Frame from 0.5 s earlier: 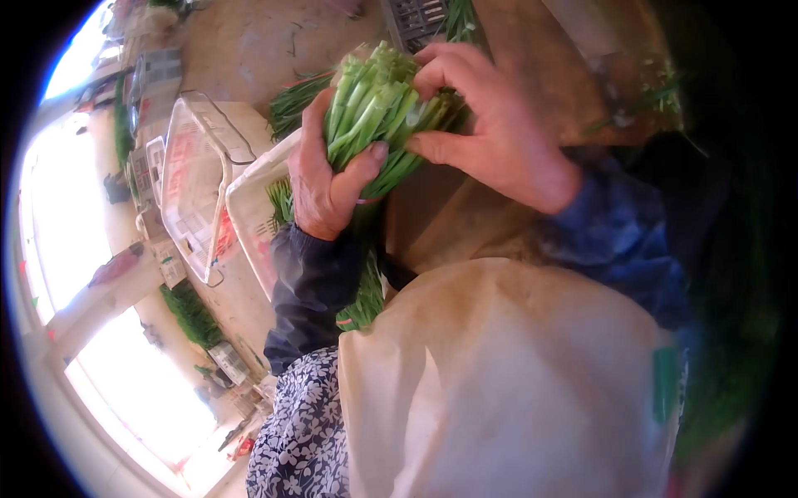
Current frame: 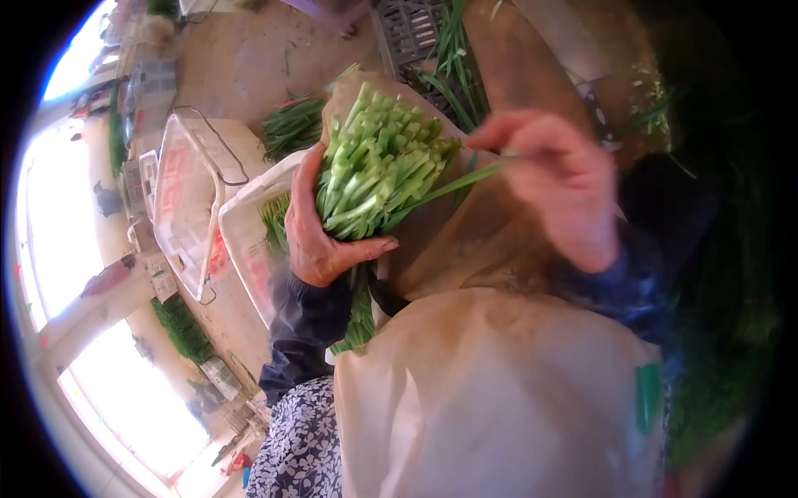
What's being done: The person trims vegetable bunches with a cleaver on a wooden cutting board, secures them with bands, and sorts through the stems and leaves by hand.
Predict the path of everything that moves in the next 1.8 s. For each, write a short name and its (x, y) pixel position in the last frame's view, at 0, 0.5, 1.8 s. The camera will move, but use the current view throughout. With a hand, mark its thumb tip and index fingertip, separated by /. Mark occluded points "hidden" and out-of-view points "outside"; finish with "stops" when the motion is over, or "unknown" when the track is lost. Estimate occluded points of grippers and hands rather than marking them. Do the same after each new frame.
left hand: (390, 241)/(314, 147) (371, 234)/(324, 150) (374, 229)/(337, 140)
right hand: (512, 173)/(515, 162) (718, 195)/(732, 175) (456, 151)/(474, 149)

